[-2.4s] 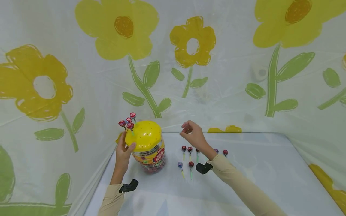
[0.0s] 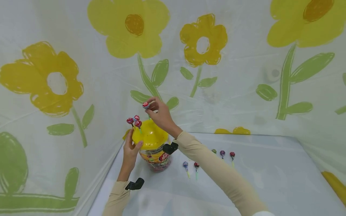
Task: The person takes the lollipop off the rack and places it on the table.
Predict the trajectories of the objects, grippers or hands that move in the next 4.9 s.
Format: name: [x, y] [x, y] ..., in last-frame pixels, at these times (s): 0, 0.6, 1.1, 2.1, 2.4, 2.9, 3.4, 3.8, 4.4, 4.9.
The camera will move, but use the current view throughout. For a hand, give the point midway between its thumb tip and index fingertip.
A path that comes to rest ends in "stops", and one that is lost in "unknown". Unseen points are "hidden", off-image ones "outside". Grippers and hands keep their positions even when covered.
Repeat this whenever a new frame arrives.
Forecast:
blue and pink wrapped lollipop: [146, 106] [162, 107] [176, 113] [198, 134] [203, 142] [205, 152] [207, 162] [205, 167] stops
right hand: [145, 107] [162, 108] [175, 114] [196, 135] [201, 143] [203, 153] [205, 163] [204, 169] [207, 162] [203, 144]

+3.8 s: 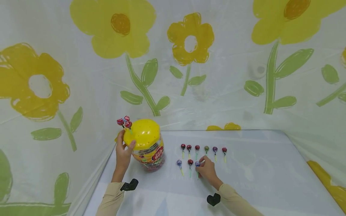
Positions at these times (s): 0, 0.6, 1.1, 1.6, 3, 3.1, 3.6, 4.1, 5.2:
red lollipop with green stick: [128, 125] [128, 125] [128, 125] [128, 125] [128, 125] [128, 125] [128, 124] [127, 121] [159, 120]
right hand: [197, 166] [199, 159] [194, 141] [181, 132] [137, 124] [134, 124] [127, 125] [127, 122] [158, 121]

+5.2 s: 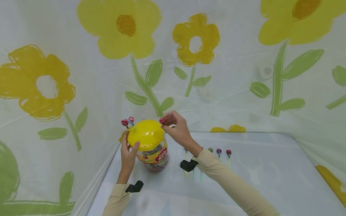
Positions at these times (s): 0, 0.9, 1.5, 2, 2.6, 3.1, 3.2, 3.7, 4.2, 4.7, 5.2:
red lollipop with green stick: [163, 121] [186, 131] [195, 141] [203, 152] [212, 163] [212, 168] stops
right hand: [162, 122] [185, 133] [194, 143] [202, 153] [210, 165] [212, 170] [212, 170] [210, 161] [193, 140] [174, 130] [156, 122]

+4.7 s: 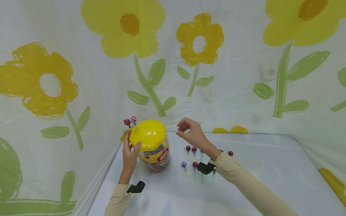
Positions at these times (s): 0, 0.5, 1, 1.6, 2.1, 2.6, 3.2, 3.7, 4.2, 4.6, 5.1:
blue and pink wrapped lollipop: [134, 119] [134, 119] [134, 119] [134, 117] [144, 112] [158, 116] [178, 124] [192, 131] [205, 140] [213, 148] [222, 159]
right hand: [176, 130] [159, 122] [140, 121] [132, 119] [143, 115] [157, 119] [177, 126] [190, 134] [204, 143] [211, 151] [219, 162]

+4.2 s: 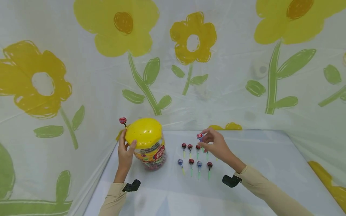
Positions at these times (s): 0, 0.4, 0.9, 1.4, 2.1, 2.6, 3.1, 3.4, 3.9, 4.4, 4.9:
blue and pink wrapped lollipop: [200, 137] [208, 145] [216, 155] [219, 165] [219, 168] stops
right hand: [199, 140] [206, 148] [214, 158] [218, 168] [218, 170] [218, 166] [207, 151] [196, 140] [178, 131] [161, 124] [141, 119]

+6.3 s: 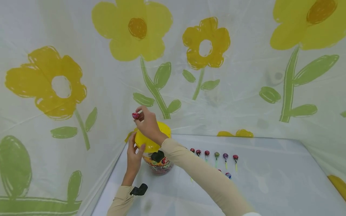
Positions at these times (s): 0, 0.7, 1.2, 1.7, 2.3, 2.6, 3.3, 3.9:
red lollipop with yellow stick: [136, 116] [148, 112] [164, 117] [181, 123] [199, 133] [207, 138] [223, 152] [235, 167]
right hand: [133, 116] [146, 113] [163, 118] [180, 125] [198, 135] [206, 139] [223, 153] [235, 168]

